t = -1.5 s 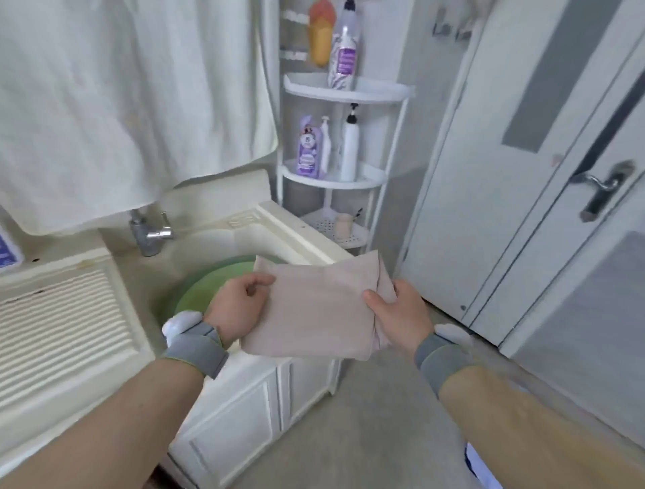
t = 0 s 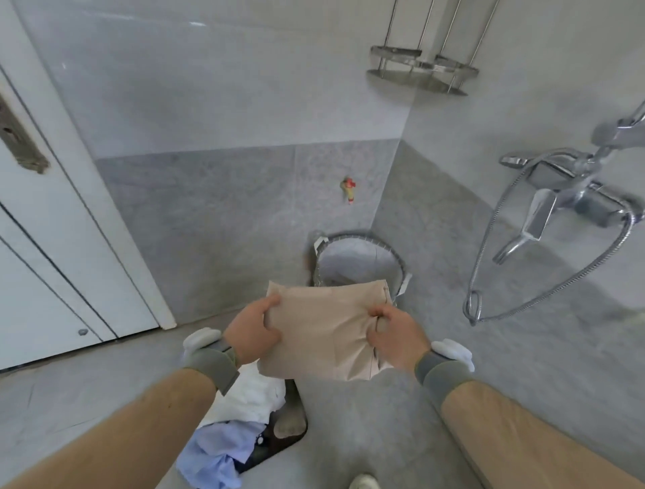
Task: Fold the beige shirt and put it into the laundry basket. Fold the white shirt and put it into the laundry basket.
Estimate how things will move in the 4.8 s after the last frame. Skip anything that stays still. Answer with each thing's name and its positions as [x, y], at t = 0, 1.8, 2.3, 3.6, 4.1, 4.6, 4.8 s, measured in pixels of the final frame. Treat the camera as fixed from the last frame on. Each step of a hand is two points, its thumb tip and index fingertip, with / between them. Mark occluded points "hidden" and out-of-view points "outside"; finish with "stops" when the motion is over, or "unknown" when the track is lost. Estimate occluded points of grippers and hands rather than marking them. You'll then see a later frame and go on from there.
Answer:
beige shirt: [326, 331] [355, 287] [357, 278] hidden hidden hidden hidden
white shirt with ruffled collar: [248, 395] [248, 395] [248, 395] [248, 395] [221, 369] [209, 348] [181, 341]
left hand: [274, 334]/[278, 296] [344, 284]/[340, 280] [345, 293]/[340, 280] [244, 422]/[242, 413] [234, 382]/[225, 369] [166, 296]/[171, 290] [103, 275]/[119, 262]
right hand: [370, 332]/[366, 314] [363, 287]/[363, 289] [351, 291]/[354, 295] [255, 408]/[258, 411] [234, 357]/[232, 363] [172, 277]/[163, 281] [147, 275]/[133, 258]

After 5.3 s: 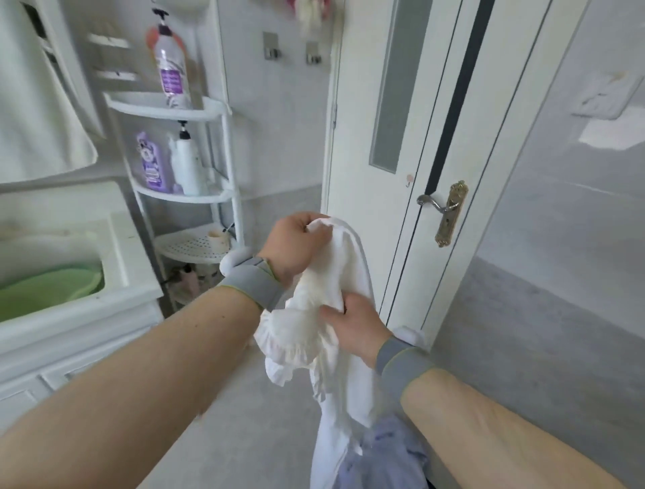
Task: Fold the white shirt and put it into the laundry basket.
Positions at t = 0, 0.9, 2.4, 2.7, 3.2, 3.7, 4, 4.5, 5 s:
white shirt with ruffled collar: [328, 348] [37, 369] outside outside outside outside outside outside outside
left hand: [326, 228]/[335, 229] outside outside outside outside outside outside outside outside
right hand: [320, 308]/[315, 311] [6, 263]/outside outside outside outside outside outside outside outside

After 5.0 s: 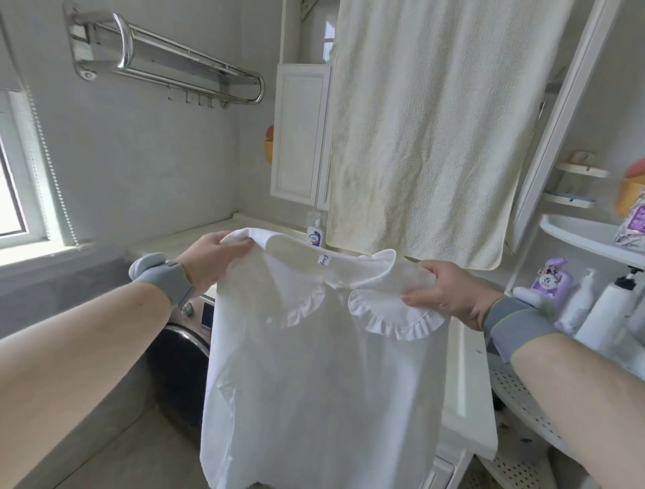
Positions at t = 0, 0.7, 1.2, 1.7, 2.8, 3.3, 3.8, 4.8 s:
white shirt with ruffled collar: [328, 378] [313, 384] [254, 311] [251, 284] [244, 259] [245, 263] [229, 261] [213, 253]
left hand: [256, 245]/[258, 252] [229, 264]/[219, 277] [192, 235]/[178, 241] [196, 211]/[194, 216] [214, 215]/[209, 215] [215, 228]/[209, 229] [192, 240]/[188, 241] [120, 239]/[116, 238]
right hand: [400, 302]/[399, 285] [382, 286]/[390, 297] [337, 253]/[342, 253] [318, 224]/[323, 231] [281, 217]/[290, 224] [269, 231]/[288, 225] [201, 243]/[208, 234] [187, 244]/[204, 237]

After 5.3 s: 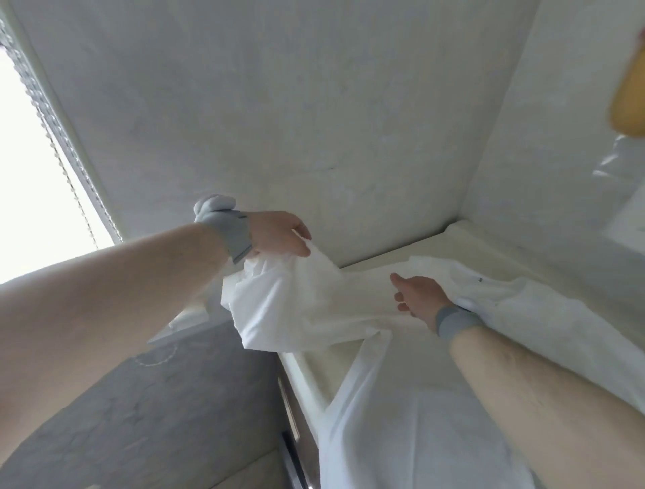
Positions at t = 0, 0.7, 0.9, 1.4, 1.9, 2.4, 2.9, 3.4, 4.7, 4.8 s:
white shirt with ruffled collar: [433, 378] [464, 413] [463, 412] [464, 402] [463, 401] [459, 411] [435, 396] [442, 411] [477, 427] [467, 419]
left hand: [307, 251]/[309, 243] [440, 293]/[442, 287] [396, 282]/[399, 272] [387, 264]/[380, 272] [389, 274]/[380, 274] [423, 335]/[415, 307] [413, 324]/[418, 294] [545, 396]/[551, 357] outside outside
right hand: [392, 274]/[393, 296] [516, 342]/[517, 365] [455, 336]/[487, 338] [557, 357]/[550, 351] [560, 374]/[584, 373] [509, 378]/[526, 357] [489, 385]/[507, 365] outside outside [586, 420]/[604, 404]

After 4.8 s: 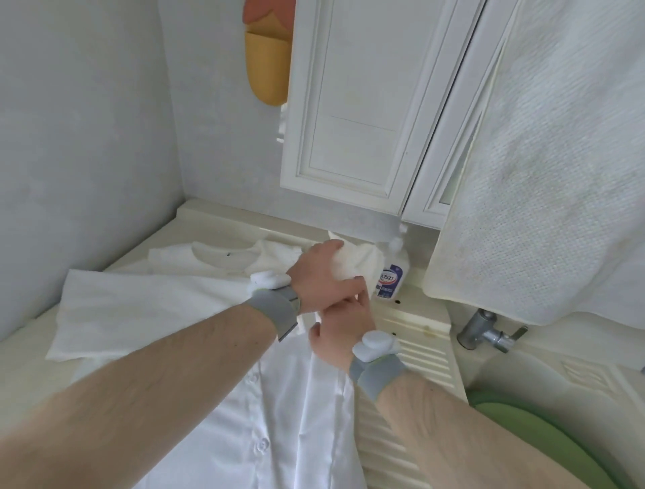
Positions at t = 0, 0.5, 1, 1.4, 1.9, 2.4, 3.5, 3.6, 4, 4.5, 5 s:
white shirt with ruffled collar: [247, 383] [227, 375] [220, 382] [217, 380] [225, 378] [221, 381] [221, 384] [224, 384] [232, 385] [220, 376] [234, 419]
left hand: [359, 277]/[340, 241] [192, 269]/[202, 262] [133, 290]/[117, 302] [94, 286]/[102, 289] [127, 292]/[109, 289] [126, 325]/[124, 321] [78, 291]/[60, 273] [77, 300]/[52, 281] [169, 330]/[169, 303] [293, 362]/[290, 325] [327, 412]/[318, 392]
right hand: [315, 323]/[321, 303] [264, 353]/[271, 348] [323, 328]/[332, 308] [333, 292]/[331, 287] [322, 312]/[346, 305] [326, 312]/[326, 305] [338, 304]/[333, 302] [334, 309]/[333, 305] [317, 321]/[350, 314] [354, 393]/[355, 396] [350, 428]/[368, 434]

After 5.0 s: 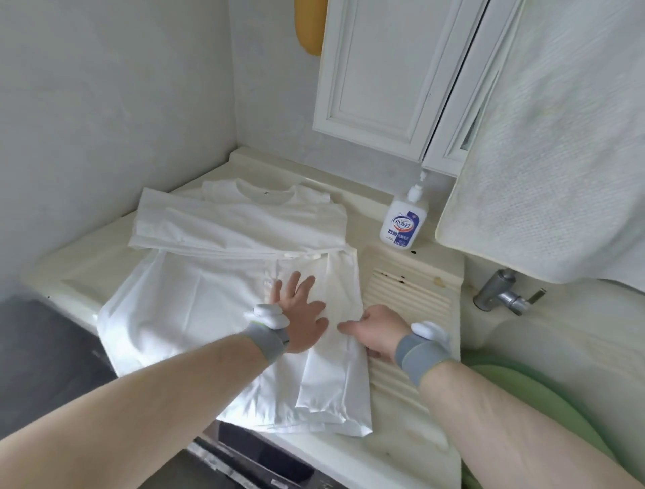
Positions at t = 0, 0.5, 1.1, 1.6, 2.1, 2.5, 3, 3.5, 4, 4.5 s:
white shirt with ruffled collar: [247, 297] [263, 309] [258, 313] [252, 306] [251, 314] [236, 322] [221, 365] [207, 362] [252, 268] [262, 257]
left hand: [324, 317]/[321, 305] [337, 381]/[323, 349] [277, 437]/[283, 378] [200, 430]/[155, 411] [135, 382]/[135, 386] [52, 406]/[62, 416] [17, 448]/[32, 443] outside/[2, 384] [78, 205]/[99, 192] [146, 189]/[155, 189]
right hand: [338, 325]/[353, 333] [417, 361]/[415, 366] [427, 392]/[432, 392] [422, 400]/[428, 381] [426, 402]/[424, 380] [441, 422]/[421, 406] [465, 460]/[434, 448] [462, 376]/[444, 386] [411, 200]/[401, 210] [367, 201]/[361, 202]

